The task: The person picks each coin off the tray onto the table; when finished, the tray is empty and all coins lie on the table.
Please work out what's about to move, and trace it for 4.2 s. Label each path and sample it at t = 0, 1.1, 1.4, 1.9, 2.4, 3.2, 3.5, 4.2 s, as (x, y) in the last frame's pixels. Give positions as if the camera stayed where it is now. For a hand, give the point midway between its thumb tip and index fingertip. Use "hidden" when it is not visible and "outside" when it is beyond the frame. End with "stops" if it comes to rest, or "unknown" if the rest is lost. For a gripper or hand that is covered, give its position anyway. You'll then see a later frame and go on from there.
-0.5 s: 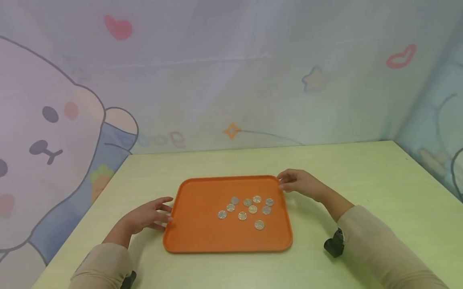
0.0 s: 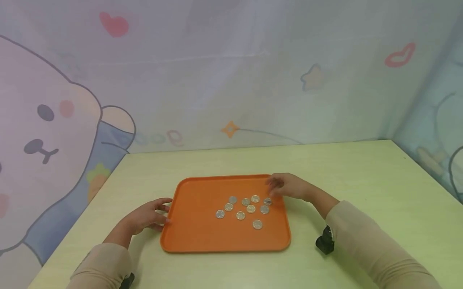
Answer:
silver coin: (268, 201) (268, 202) (267, 202) (268, 202) (267, 201) (279, 188) (285, 187) (300, 183)
right hand: (264, 186) (264, 198) (264, 198) (264, 197) (264, 195) (275, 183) (281, 182) (295, 178)

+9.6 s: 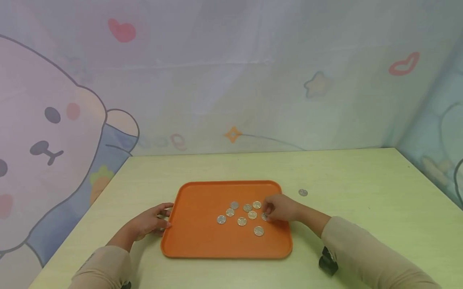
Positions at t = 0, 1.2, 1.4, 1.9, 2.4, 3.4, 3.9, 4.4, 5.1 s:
silver coin: (265, 217) (266, 217) (267, 217) (267, 216) (271, 208) (302, 191) (311, 188) (316, 188) (322, 190)
right hand: (262, 211) (262, 212) (262, 212) (265, 208) (269, 201) (298, 186) (307, 183) (311, 183) (316, 186)

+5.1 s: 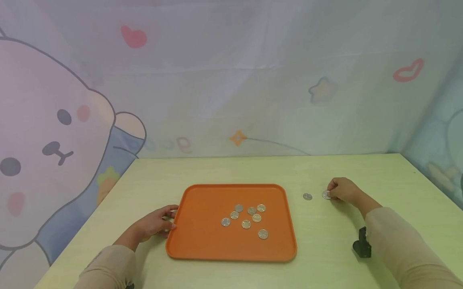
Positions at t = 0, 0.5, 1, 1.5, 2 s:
right hand: (320, 191) (321, 191) (321, 190) (310, 183) (291, 190)

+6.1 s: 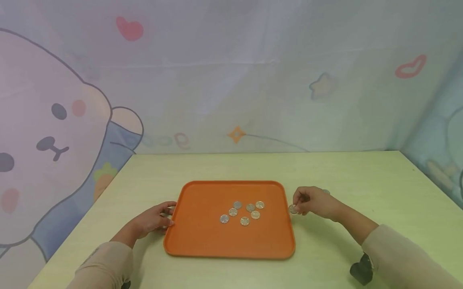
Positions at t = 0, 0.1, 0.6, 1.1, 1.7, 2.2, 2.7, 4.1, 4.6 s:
pale gold coin: (293, 210) (300, 207) (326, 197) (341, 191) (346, 191) (344, 192) (342, 192) hidden (343, 194)
right hand: (289, 204) (296, 202) (320, 192) (333, 187) (337, 186) (335, 188) (335, 189) (300, 189) (281, 198)

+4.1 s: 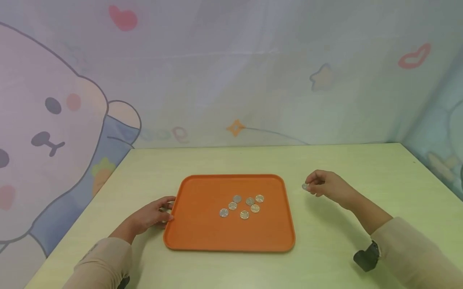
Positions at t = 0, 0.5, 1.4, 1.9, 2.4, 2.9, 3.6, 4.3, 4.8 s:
shiny gold coin: (245, 214) (245, 214) (245, 214) (245, 214) (244, 215) (244, 216) (248, 210) (266, 203) (294, 198)
right hand: (300, 183) (281, 192) (255, 205) (245, 209) (242, 211) (241, 211) (246, 204) (263, 197) (288, 191)

